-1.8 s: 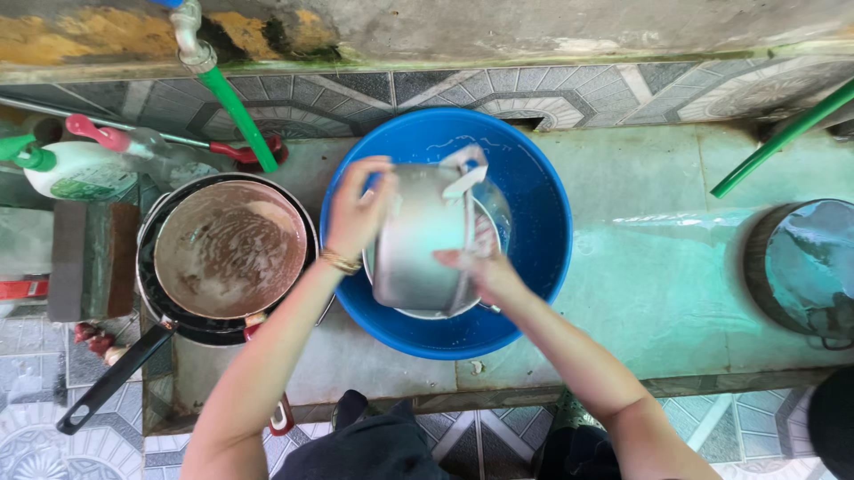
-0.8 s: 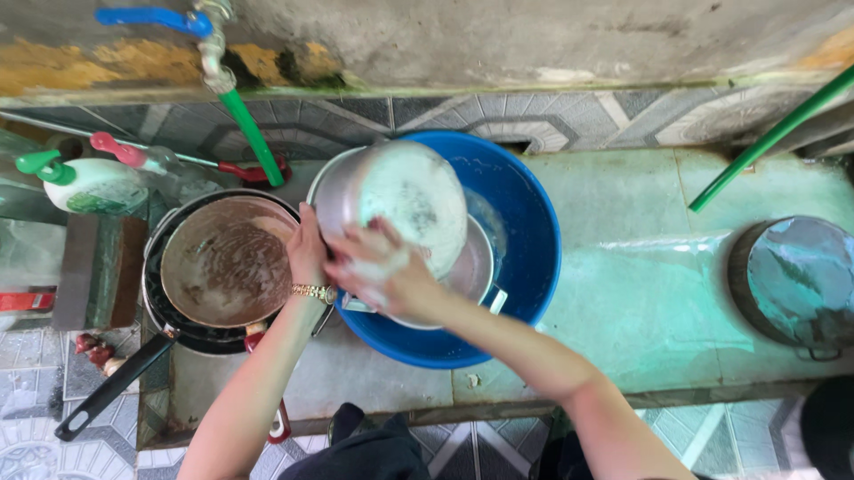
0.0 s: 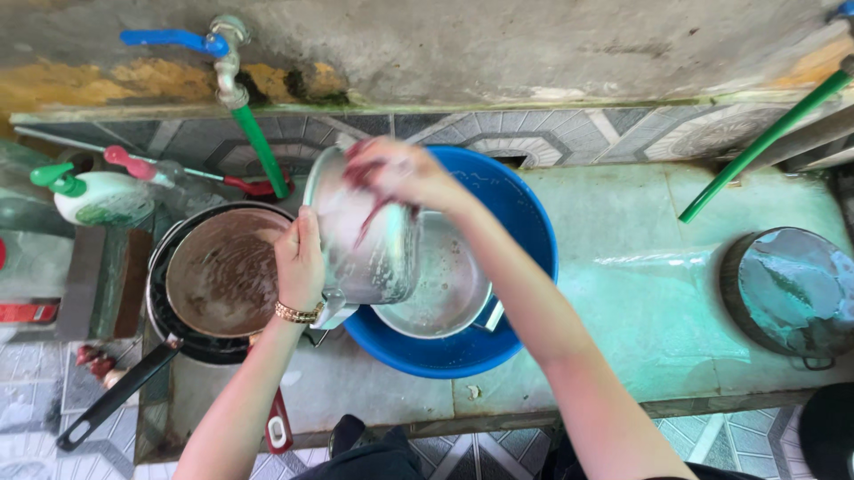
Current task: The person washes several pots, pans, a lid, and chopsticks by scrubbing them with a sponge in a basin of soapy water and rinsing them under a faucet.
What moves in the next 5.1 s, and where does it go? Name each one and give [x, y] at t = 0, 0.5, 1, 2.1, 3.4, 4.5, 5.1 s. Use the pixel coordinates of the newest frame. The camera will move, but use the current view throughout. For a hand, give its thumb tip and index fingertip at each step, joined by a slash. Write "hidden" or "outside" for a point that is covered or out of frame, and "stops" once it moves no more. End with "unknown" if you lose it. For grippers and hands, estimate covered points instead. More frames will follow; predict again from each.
aluminum pot with two handles: [362, 229] [260, 236] [207, 264] [283, 236] stops
aluminum pot with two handles: [435, 277] [435, 277] [435, 277] [484, 242] [734, 183] [628, 170] [554, 214]
dark red mesh scrubber: [366, 176] [391, 251] [439, 269] [403, 279] [447, 278] [452, 264] [465, 278]
left hand: [307, 217]/[316, 246] [304, 293]/[265, 262] [278, 309]/[279, 282] [409, 262]/[391, 249] [484, 249]/[474, 245] [441, 203]/[431, 216] [375, 206]/[386, 217]
right hand: [378, 183]/[358, 168] [407, 236]/[396, 232] [438, 257]/[438, 255] [402, 300]/[400, 287] [443, 287]/[443, 267] [448, 269]/[450, 255] [464, 309]/[459, 293]

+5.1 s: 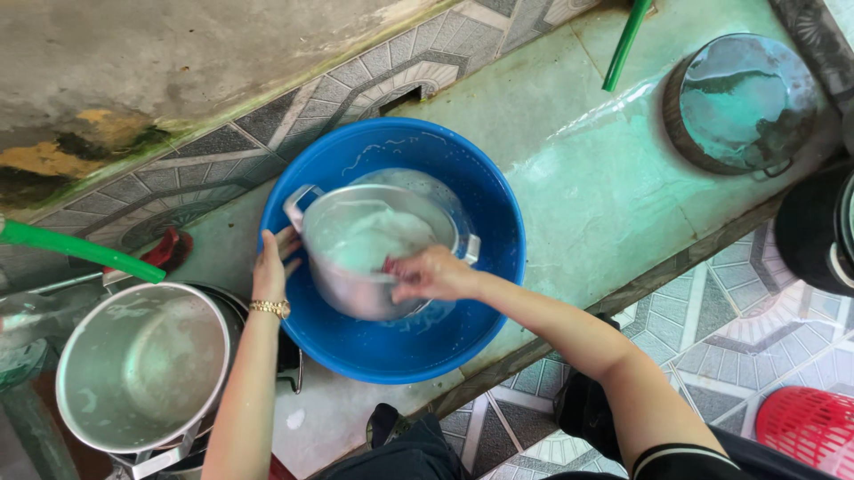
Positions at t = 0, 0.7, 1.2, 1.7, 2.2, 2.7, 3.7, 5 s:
aluminum pot with two handles: [378, 251] [378, 249] [345, 236] [345, 241] [102, 371] [20, 463] [77, 389] hidden
dark red mesh scrubber: [395, 267] [468, 190] [298, 219] [264, 214] [375, 222] [378, 241] [391, 263] [381, 239]
round dark cutting board with metal handle: [742, 104] [742, 104] [742, 104] [742, 104] [742, 104] [742, 104] [742, 104] [716, 55]
left hand: [272, 233]/[294, 233] [266, 256]/[300, 241] [242, 266]/[274, 257] [242, 262]/[279, 259] [117, 462]/[75, 433] [178, 427]/[154, 404] [232, 331]/[219, 317] [563, 220]/[555, 207]
right hand: [408, 298]/[397, 285] [487, 178]/[459, 182] [322, 248]/[302, 213] [290, 231]/[271, 212] [387, 198]/[374, 199] [382, 218]/[372, 221] [378, 245]/[379, 253] [690, 131]/[698, 120]

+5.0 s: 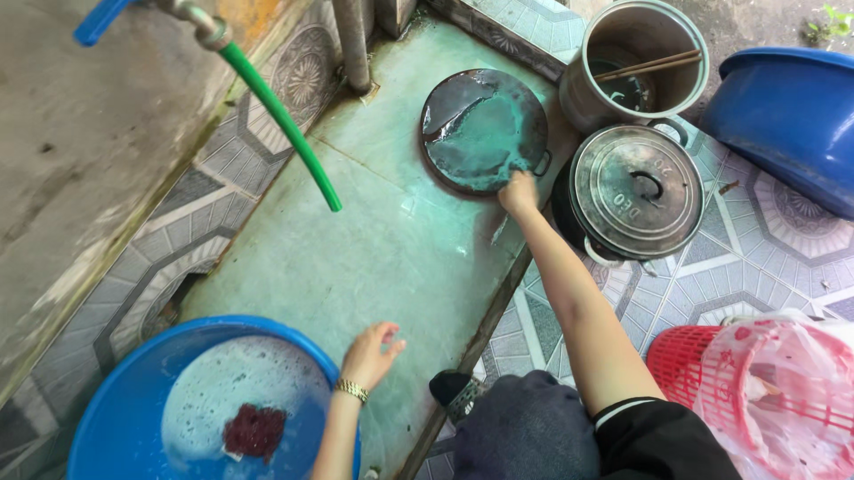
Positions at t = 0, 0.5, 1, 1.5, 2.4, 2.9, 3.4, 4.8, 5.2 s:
dark red mesh scrubber: [254, 432] [254, 432] [254, 432] [254, 432] [254, 432] [294, 373] [335, 314] [312, 264] [340, 300]
round blue plastic basin: [213, 416] [213, 416] [213, 416] [213, 416] [197, 363] [367, 293] [189, 378] [97, 479] [140, 463]
round dark cutting board with metal handle: [483, 131] [476, 149] [404, 231] [345, 300] [365, 291] stops
left hand: [402, 342]/[394, 329] [405, 354]/[400, 346] [336, 395]/[337, 387] outside [272, 479]/outside outside outside outside unknown
right hand: [504, 187]/[508, 174] [500, 219]/[509, 211] [379, 322]/[390, 314] [343, 345]/[343, 346] [367, 274]/[370, 264] [371, 320]/[361, 295] [355, 334]/[336, 320] [354, 270]/[336, 258] [376, 311]/[364, 292]

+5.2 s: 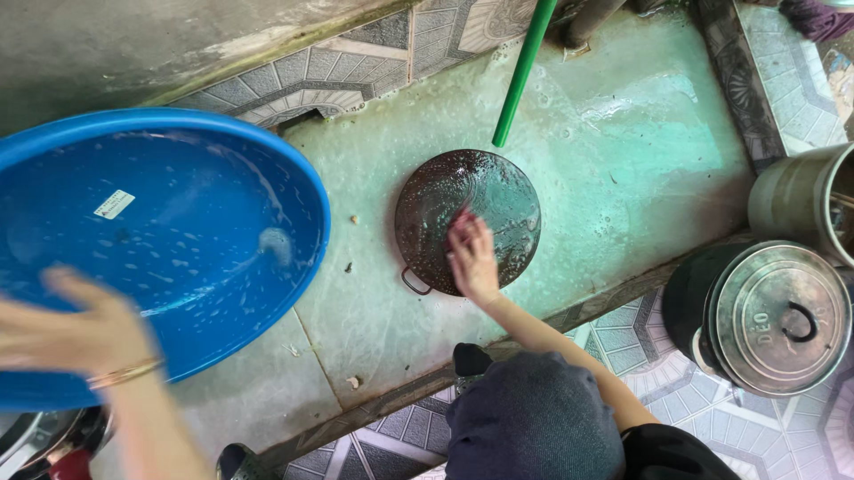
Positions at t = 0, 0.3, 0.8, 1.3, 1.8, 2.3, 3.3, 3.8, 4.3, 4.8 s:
dark red mesh scrubber: [463, 220] [447, 177] [396, 234] [462, 258] [625, 197] [625, 197] [625, 197] hidden hidden hidden
round blue plastic basin: [205, 276] [268, 285] stops
metal rice cooker inner pot: [806, 203] [806, 203] [806, 203] [806, 203] [806, 203] outside [562, 206] [541, 208] [515, 193] [528, 195]
pair of brown wooden chopsticks: [842, 199] [842, 199] [842, 199] [842, 199] [842, 199] [842, 199] [842, 199] [842, 199] [842, 199] [474, 202]
right hand: [452, 252]/[453, 228] [445, 204]/[438, 183] [404, 261]/[387, 236] [442, 284]/[431, 258] [552, 180]/[559, 165] [734, 179]/[734, 171] [504, 291]/[493, 272] [477, 274]/[468, 245] [468, 277]/[460, 262] [500, 210]/[500, 208]

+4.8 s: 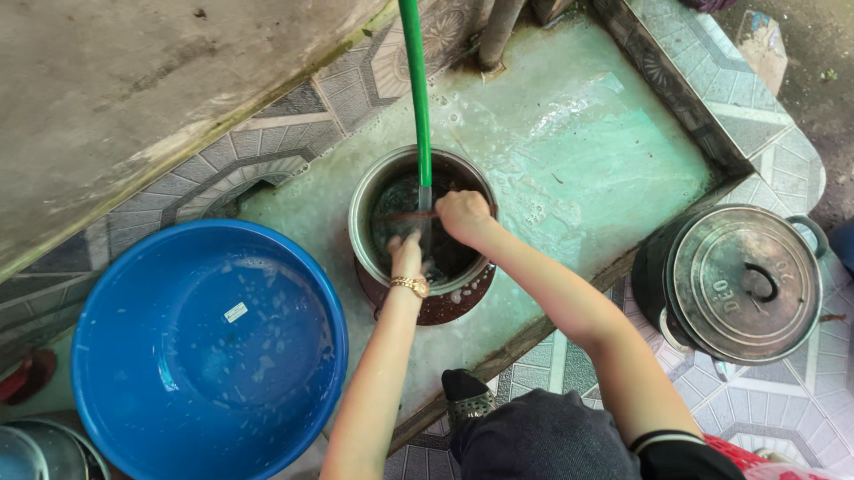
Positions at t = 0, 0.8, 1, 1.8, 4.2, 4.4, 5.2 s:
dark red mesh scrubber: hidden hidden [532, 205] [408, 179] hidden [372, 7] [477, 201]
metal rice cooker inner pot: [423, 223] [423, 223] [423, 223] [423, 223] [414, 220] [416, 220] [390, 254]
pair of brown wooden chopsticks: [416, 215] [445, 233] [459, 219] [403, 209] [249, 331] stops
left hand: [422, 227]/[421, 231] [437, 244]/[445, 234] [446, 236]/[458, 239] [409, 223]/[414, 225] [393, 245]/[363, 224] [392, 257]/[364, 229] [349, 218]/[356, 214]
right hand: [446, 216]/[448, 214] [491, 217]/[492, 199] [532, 202]/[536, 200] [395, 170]/[393, 152] unknown

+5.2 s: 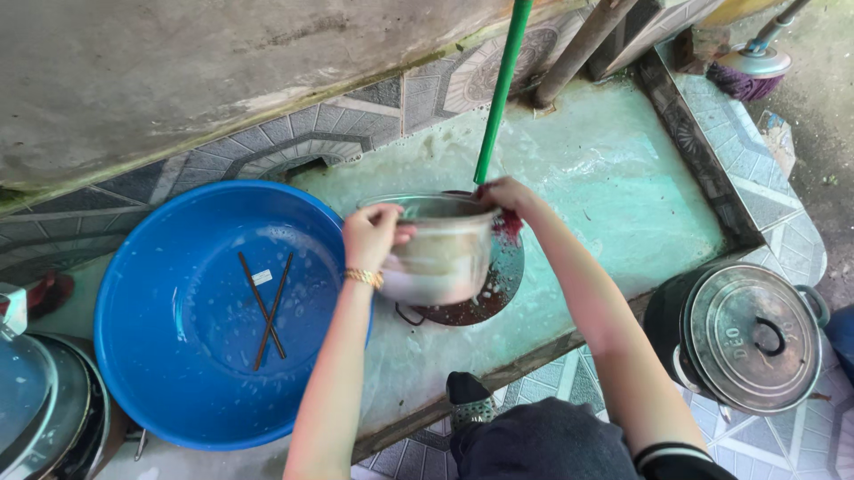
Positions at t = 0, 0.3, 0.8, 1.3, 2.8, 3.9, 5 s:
dark red mesh scrubber: [506, 220] [501, 218] [491, 233] [519, 232] [452, 274] [451, 227] [291, 251]
metal rice cooker inner pot: [430, 247] [431, 242] [422, 237] [444, 235] [438, 253] [432, 247] [398, 287]
left hand: [394, 210]/[398, 209] [397, 204]/[390, 202] [411, 164]/[375, 174] [409, 267]/[390, 261] [387, 270]/[371, 234] [385, 261]/[368, 238] [248, 296]/[240, 289]
right hand: [482, 206]/[474, 197] [474, 196]/[482, 207] [466, 219]/[472, 228] [502, 238]/[501, 215] [434, 263]/[434, 253] [446, 251]/[444, 243] [310, 216]/[278, 231]

